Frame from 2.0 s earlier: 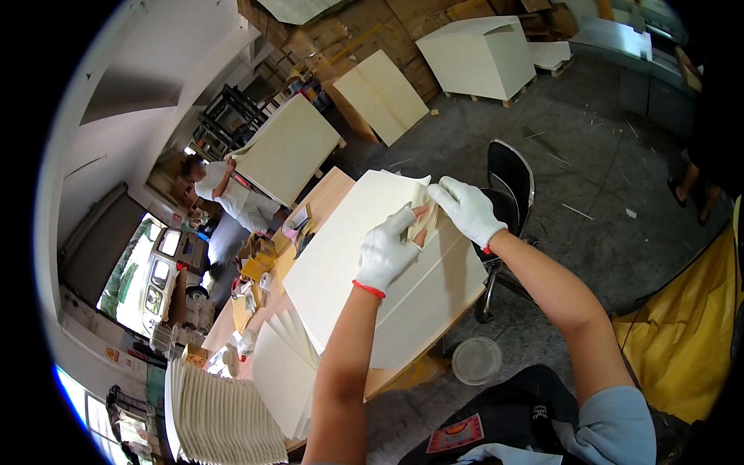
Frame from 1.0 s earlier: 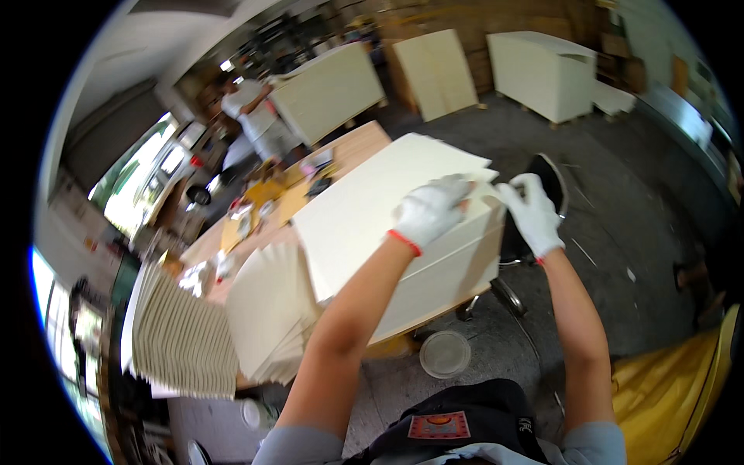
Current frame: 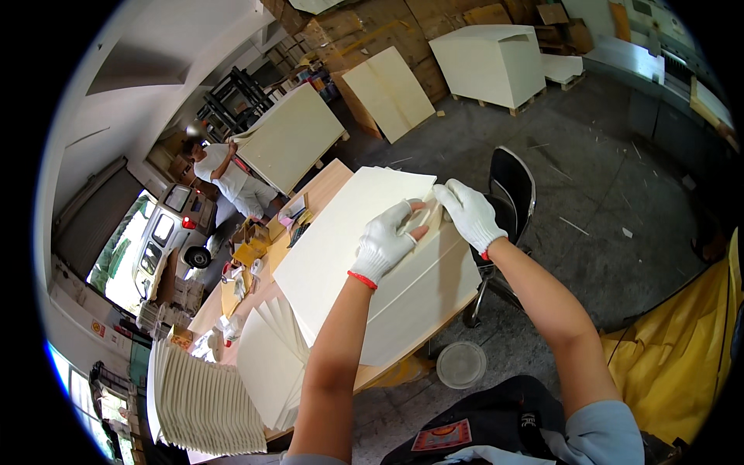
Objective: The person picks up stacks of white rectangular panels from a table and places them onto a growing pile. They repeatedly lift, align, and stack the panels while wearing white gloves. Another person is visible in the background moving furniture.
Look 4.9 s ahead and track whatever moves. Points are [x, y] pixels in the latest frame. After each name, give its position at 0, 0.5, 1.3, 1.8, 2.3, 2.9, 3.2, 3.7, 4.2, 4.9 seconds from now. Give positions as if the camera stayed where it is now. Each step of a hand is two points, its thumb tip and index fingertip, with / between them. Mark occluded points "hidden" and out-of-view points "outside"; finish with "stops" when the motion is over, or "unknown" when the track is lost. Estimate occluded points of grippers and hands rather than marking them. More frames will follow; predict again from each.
right hand: [438, 187]/[448, 202] [438, 189]/[447, 198] [438, 190]/[447, 197] [440, 204]/[453, 200] [441, 190]/[450, 204] [448, 213]/[464, 212] [441, 209]/[452, 202] [441, 193]/[447, 201] stops

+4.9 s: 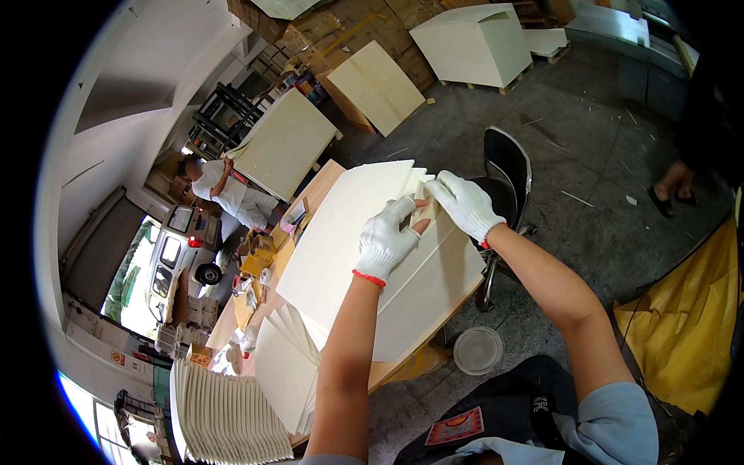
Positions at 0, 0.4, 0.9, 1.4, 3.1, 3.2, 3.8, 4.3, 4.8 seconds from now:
bundle of white paper sheets: [339, 235] [339, 235] [337, 235] [342, 246] [272, 376] [275, 373] [285, 369] stops
bundle of white paper sheets: hidden hidden hidden hidden [376, 242] [376, 242] [376, 242] [376, 242] [354, 246]
left hand: [419, 222]/[420, 205] [421, 222]/[420, 205] [415, 223]/[426, 200] [392, 323]/[395, 319] [292, 404]/[288, 402] [300, 402]/[298, 400] [298, 414]/[301, 407] [377, 313]/[369, 298] [403, 226]/[404, 214]
right hand: [430, 184]/[439, 189] [429, 183]/[441, 192] [433, 175]/[445, 180] [369, 238]/[371, 237] [293, 375]/[309, 372] [300, 371]/[314, 371] [375, 387]/[373, 386] [479, 190]/[486, 191] [413, 200]/[436, 188]

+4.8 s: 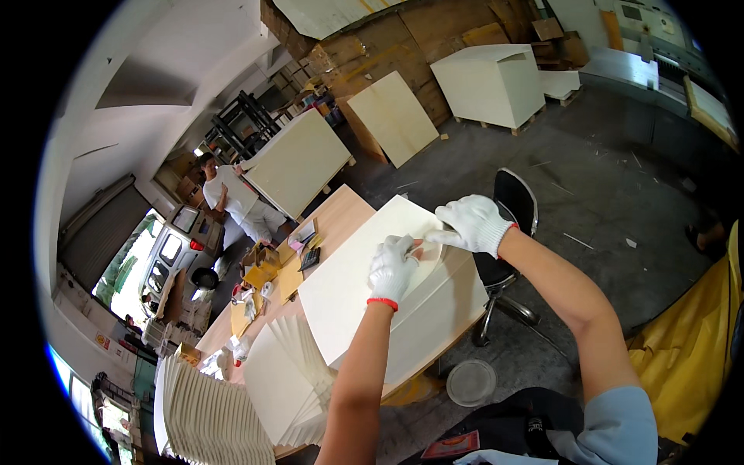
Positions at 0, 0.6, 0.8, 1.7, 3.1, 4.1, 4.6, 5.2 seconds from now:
left hand: [417, 256]/[419, 245] [425, 262]/[424, 242] [425, 262]/[422, 240] [420, 256]/[424, 241] [421, 256]/[416, 223] [423, 250]/[431, 241] [433, 257]/[429, 237] [430, 254]/[430, 239]
right hand: [431, 232]/[452, 223] [439, 216]/[444, 226] [441, 218]/[445, 225] [441, 220]/[448, 225] [441, 223]/[450, 227] [435, 226]/[444, 226] [441, 218]/[445, 223] [442, 219]/[445, 225]

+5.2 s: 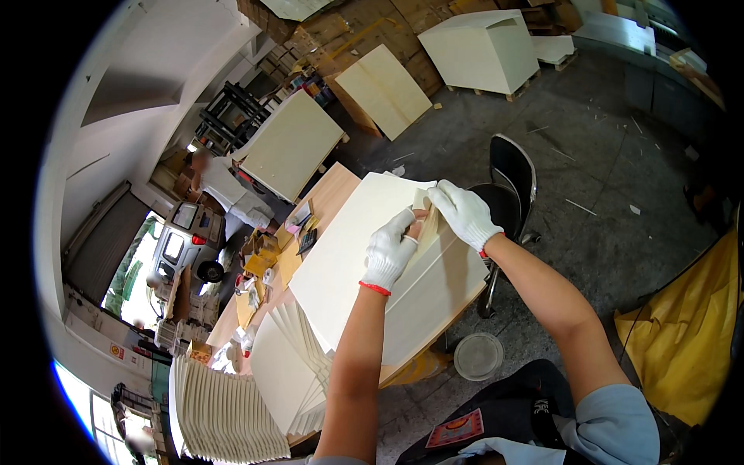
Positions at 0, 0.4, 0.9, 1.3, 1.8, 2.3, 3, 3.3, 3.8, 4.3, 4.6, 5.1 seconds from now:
right hand: [432, 191]/[437, 196] [432, 190]/[439, 195] [432, 191]/[441, 198] [447, 206]/[465, 210] [427, 199]/[439, 201] [434, 192]/[441, 201] [434, 193]/[442, 200] [434, 193]/[442, 199] [435, 193]/[442, 197] [437, 192]/[446, 200] [447, 207]/[462, 212] [430, 199]/[439, 202]

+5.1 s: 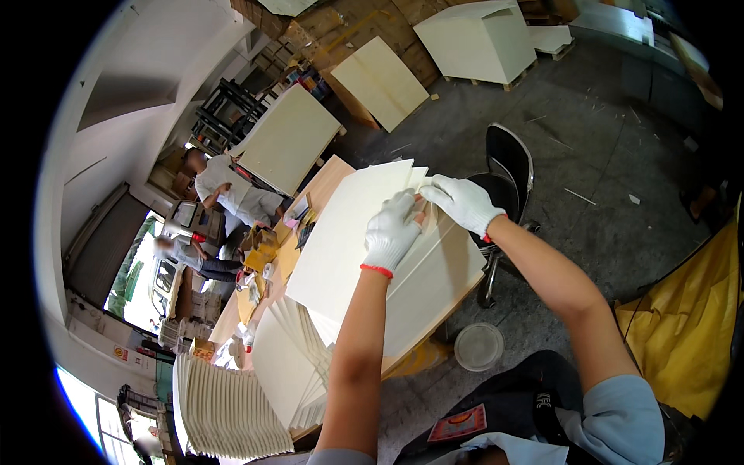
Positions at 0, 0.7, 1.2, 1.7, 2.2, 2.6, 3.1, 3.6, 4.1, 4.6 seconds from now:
bundle of white paper sheets: [345, 235] [346, 235] [347, 234] [346, 234] [348, 234] [348, 234] [347, 239] [351, 246] [383, 289] [287, 331]
left hand: [420, 214]/[419, 198] [421, 221]/[422, 205] [422, 223]/[421, 207] [427, 228]/[424, 210] [417, 220]/[425, 210] [425, 229]/[423, 208] [414, 225]/[409, 192] [374, 350]/[378, 342] [335, 352]/[367, 331] [303, 407]/[294, 395]
right hand: [424, 190]/[433, 193] [430, 187]/[438, 191] [431, 186]/[438, 191] [432, 186]/[438, 191] [432, 198]/[442, 194] [435, 190]/[445, 198] [424, 186]/[419, 190] [357, 264]/[368, 261] [451, 272]/[451, 267] [326, 317]/[332, 306]

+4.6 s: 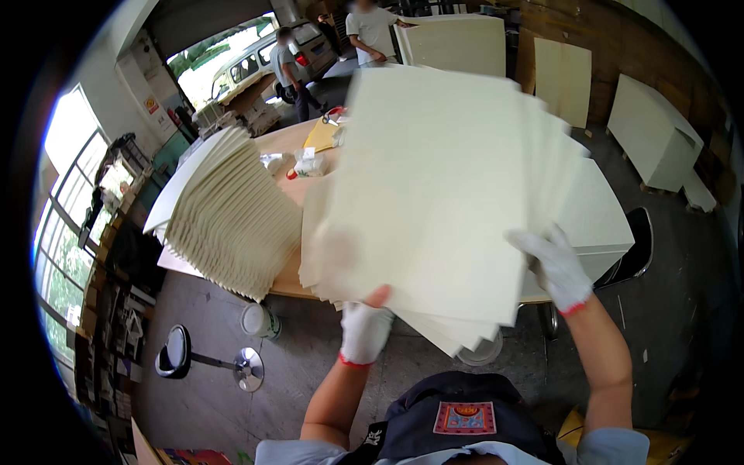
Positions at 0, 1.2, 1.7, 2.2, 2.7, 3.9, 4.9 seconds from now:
bundle of white paper sheets: [436, 200] [351, 219] [373, 222] stops
bundle of white paper sheets: [593, 209] [593, 209] [593, 209] [558, 202] [569, 202] stops
left hand: [383, 288]/[375, 266] [324, 270]/[325, 264] [497, 325]/[508, 301] [593, 221]/[595, 217] [591, 224]/[601, 220] [601, 230]/[606, 214] [599, 236]/[601, 222]
right hand: [519, 227]/[514, 220] [465, 319]/[457, 318] [614, 274]/[605, 277] [621, 234]/[632, 237] [630, 207]/[620, 224] stops

